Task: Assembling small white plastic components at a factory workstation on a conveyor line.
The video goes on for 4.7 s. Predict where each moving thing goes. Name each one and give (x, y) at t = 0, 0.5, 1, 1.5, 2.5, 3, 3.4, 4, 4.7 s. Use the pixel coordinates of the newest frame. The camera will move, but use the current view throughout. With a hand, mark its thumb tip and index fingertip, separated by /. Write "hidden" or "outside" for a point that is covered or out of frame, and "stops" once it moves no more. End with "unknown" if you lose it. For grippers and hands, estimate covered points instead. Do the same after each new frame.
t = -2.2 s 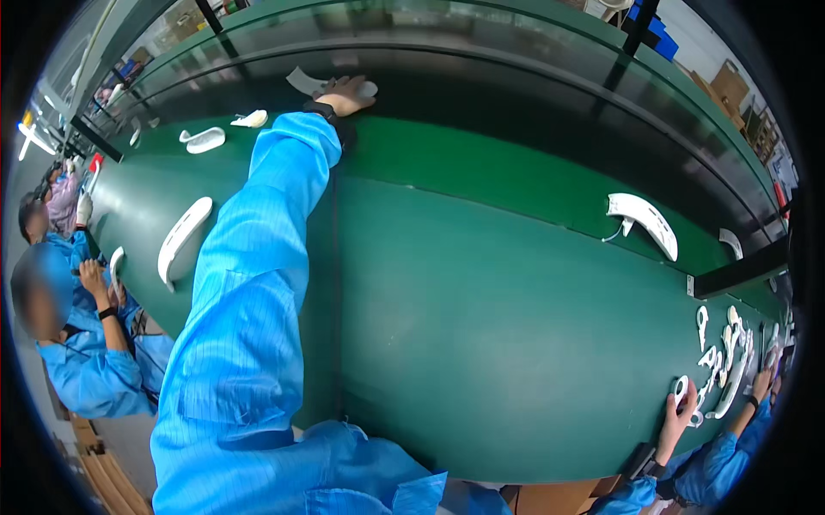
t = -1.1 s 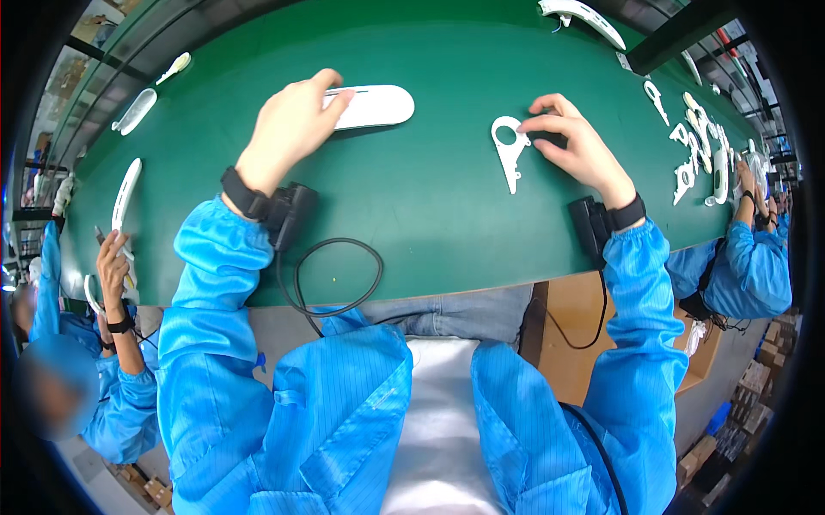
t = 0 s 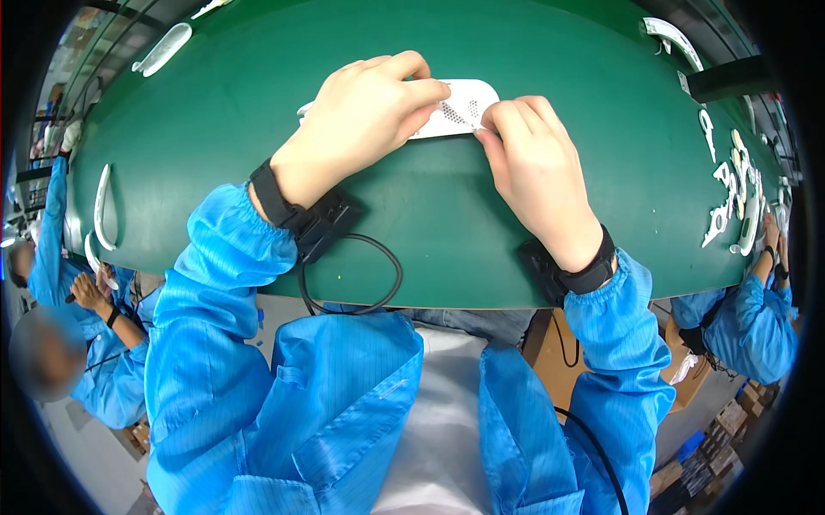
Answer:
white curved plastic shell: (410, 109) (374, 105) (389, 95) (363, 82) (372, 88) (407, 90) (356, 65) outside outside
white curved plastic shell: (164, 49) (164, 49) (164, 49) (164, 49) (164, 49) (164, 49) (164, 49) outside (390, 98)
white plastic ring bracket: (462, 109) (468, 95) (460, 90) (464, 85) (455, 95) (444, 93) (437, 80) hidden hidden
white plastic ring bracket: (708, 133) (708, 133) (708, 133) (708, 133) (708, 133) (708, 133) (708, 133) (708, 133) (693, 143)
left hand: (428, 105)/(437, 90) (438, 90)/(445, 76) (439, 78)/(441, 65) (443, 94)/(438, 71) (432, 118)/(424, 80) (415, 125)/(418, 81) (397, 72)/(404, 36) outside (353, 98)/(359, 57)
right hand: (483, 133)/(490, 121) (493, 118)/(503, 108) (479, 109)/(477, 91) (476, 104)/(474, 80) (494, 141)/(475, 112) (487, 136)/(468, 112) (481, 115)/(476, 96) outside (696, 135)/(698, 144)

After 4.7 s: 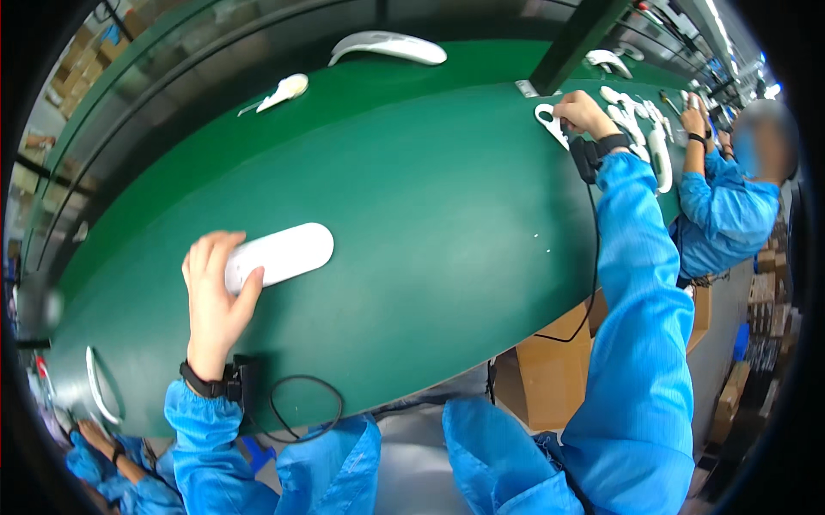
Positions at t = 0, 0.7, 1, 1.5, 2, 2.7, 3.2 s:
white curved plastic shell: (275, 256) (227, 296) (246, 273) (253, 265) stops
white plastic ring bracket: (552, 124) (314, 272) (301, 251) (297, 244) stops
left hand: (248, 270)/(237, 238) (308, 297)/(296, 273) (296, 255)/(294, 247) (291, 246)/(291, 230) (287, 251)/(292, 235) (283, 244)/(291, 228) (290, 265)/(292, 229)
right hand: (554, 112)/(560, 118) (363, 253)/(350, 239) (344, 248)/(338, 234) (329, 259)/(315, 231) (328, 278)/(314, 236) (320, 259)/(313, 227) (331, 258)/(313, 228)

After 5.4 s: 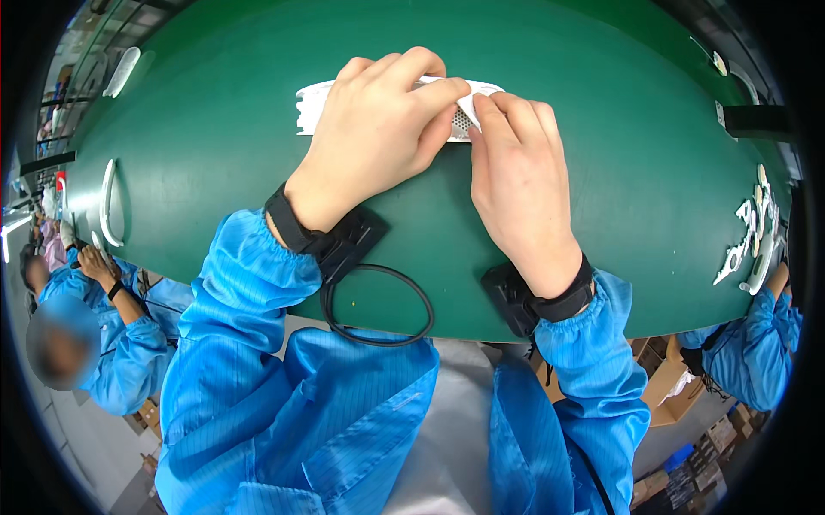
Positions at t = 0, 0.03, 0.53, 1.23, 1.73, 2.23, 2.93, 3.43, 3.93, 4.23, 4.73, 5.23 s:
white curved plastic shell: (402, 109) (402, 108) (401, 101) (395, 98) (403, 132) (404, 123) outside (695, 50) stops
white curved plastic shell: (122, 72) (122, 72) (122, 72) (122, 72) (122, 72) (122, 72) (122, 72) (192, 15) (306, 104) (263, 154) (319, 172) (306, 499)
white plastic ring bracket: (468, 107) (468, 106) (464, 106) (460, 101) (453, 110) (449, 111) hidden hidden hidden hidden hidden hidden
white plastic ring bracket: (730, 263) (730, 263) (730, 263) (730, 263) (730, 263) (730, 263) (730, 263) (730, 263) (719, 262) (639, 210) (601, 242) (527, 163)
left hand: (437, 106)/(455, 89) (438, 109)/(456, 90) (434, 108)/(452, 90) (439, 126)/(454, 89) (432, 136)/(447, 93) (415, 140)/(416, 85) (314, 53)/(285, 27) (187, 15)/(182, 7) (375, 60)/(374, 49) (317, 37)/(334, 30) (342, 133)/(355, 62) (450, 177)/(468, 130)
right hand: (479, 142)/(479, 103) (480, 143)/(479, 103) (483, 135)/(477, 104) (487, 145)/(480, 98) (490, 170)/(473, 122) (486, 163)/(472, 126) (603, 15)/(603, 3) (725, 275)/(733, 265) (719, 249)/(721, 242) (629, 206)/(641, 180) (606, 212)/(598, 172) (543, 175)/(533, 145)

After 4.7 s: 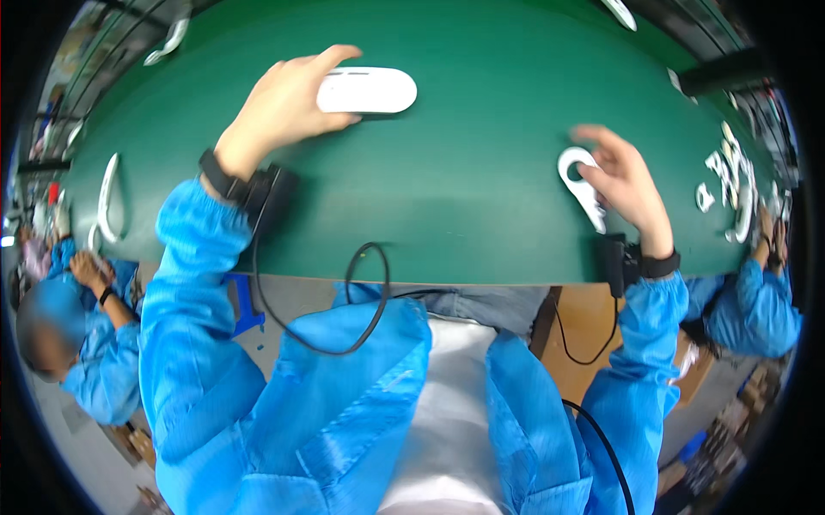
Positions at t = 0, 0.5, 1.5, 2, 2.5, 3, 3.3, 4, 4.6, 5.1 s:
white curved plastic shell: (351, 91) (394, 106) (403, 82) (409, 77) (408, 79) (404, 79) (409, 79) (410, 83) (414, 85) (421, 87)
white plastic ring bracket: (581, 183) (504, 106) (458, 96) (454, 96) (449, 94) (453, 91) (455, 90) hidden hidden hidden
left hand: (348, 113)/(361, 54) (445, 127)/(458, 82) (439, 113)/(446, 94) (430, 119)/(442, 99) (430, 122)/(445, 97) (434, 117)/(447, 96) (434, 119)/(452, 96) (440, 138)/(459, 100) (438, 141)/(455, 102) (446, 138)/(465, 101)
right hand: (584, 171)/(572, 138) (522, 134)/(511, 113) (468, 137)/(467, 104) (468, 140)/(463, 103) (460, 137)/(460, 103) (467, 145)/(467, 109) (470, 140)/(468, 106) (483, 143)/(471, 106) (480, 145)/(468, 104) (475, 149)/(479, 109)

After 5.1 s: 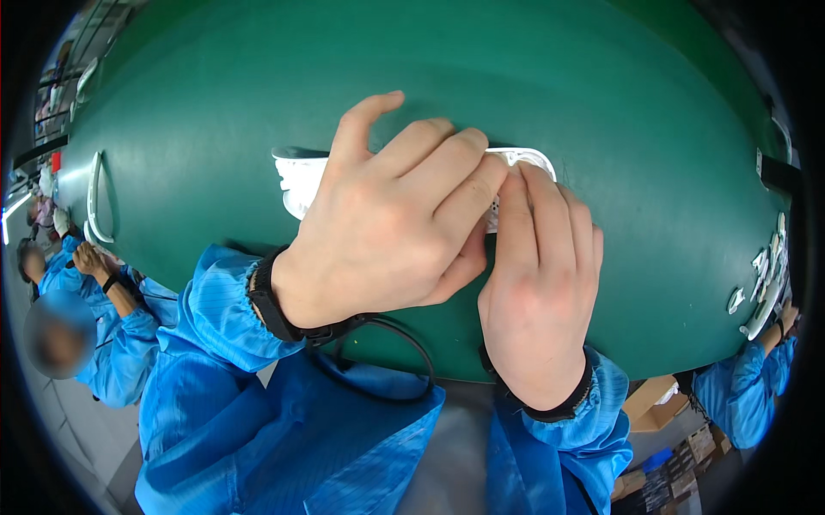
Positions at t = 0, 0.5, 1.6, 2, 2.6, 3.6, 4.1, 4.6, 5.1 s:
white curved plastic shell: (415, 188) (384, 186) (366, 227) (739, 138) hidden hidden hidden hidden hidden
white curved plastic shell: (136, 28) (136, 28) (136, 28) (136, 28) outside (430, 63) (397, 161) (401, 145) (405, 142)
white plastic ring bracket: hidden (473, 194) (445, 140) hidden hidden hidden hidden hidden hidden
white plastic ring bracket: (736, 300) (736, 300) (736, 300) (736, 300) (736, 300) (695, 210) (555, 148) (501, 156) (491, 147)
left hand: (457, 214)/(496, 166) (429, 224)/(463, 163) (344, 104)/(366, 32) outside outside (453, 85)/(434, 12) (470, 178)/(508, 94) (463, 131)/(485, 117) (445, 120)/(475, 109)
right hand: (496, 228)/(515, 175) (483, 241)/(489, 178) (490, 192)/(486, 172) (695, 191)/(699, 183) (747, 99)/(747, 82) (706, 251)/(698, 210) (566, 188)/(572, 166) (510, 204)/(514, 178) (492, 197)/(506, 149)

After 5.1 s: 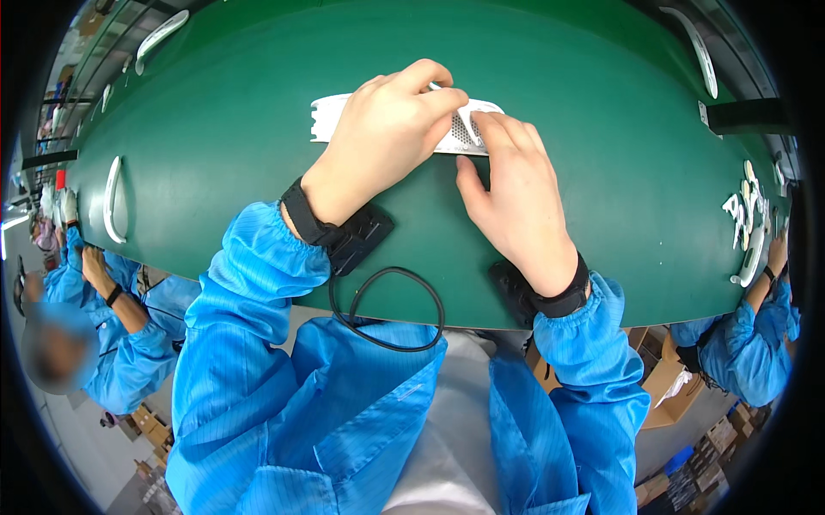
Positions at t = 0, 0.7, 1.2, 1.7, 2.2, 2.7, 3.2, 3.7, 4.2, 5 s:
white curved plastic shell: (407, 125) (401, 120) (409, 144) (381, 67) outside (669, 67) stops
white curved plastic shell: (162, 35) (162, 35) (162, 35) (162, 35) outside (285, 0) (560, 253) (481, 265) (518, 202) (525, 175)
white plastic ring bracket: (731, 206) (731, 206) (731, 206) (731, 206) (731, 206) (723, 206) (694, 175) (520, 173) (507, 152) (493, 158)
left hand: (434, 109)/(453, 98) (423, 143)/(448, 108) (423, 156)/(453, 120) (275, 80)/(270, 62) (210, 30)/(212, 0) (220, 51)/(252, 5) (451, 176)/(471, 114) (486, 155)/(499, 142) (476, 148)/(489, 134) (468, 171)/(487, 137)
right hand: (472, 160)/(478, 124) (472, 169)/(471, 133) (489, 170)/(474, 149) (486, 95)/(483, 84) (570, 15)/outside (726, 222)/(732, 213) (702, 198)/(702, 193) (523, 175)/(535, 176) (503, 194)/(514, 156) (493, 200)/(509, 150)

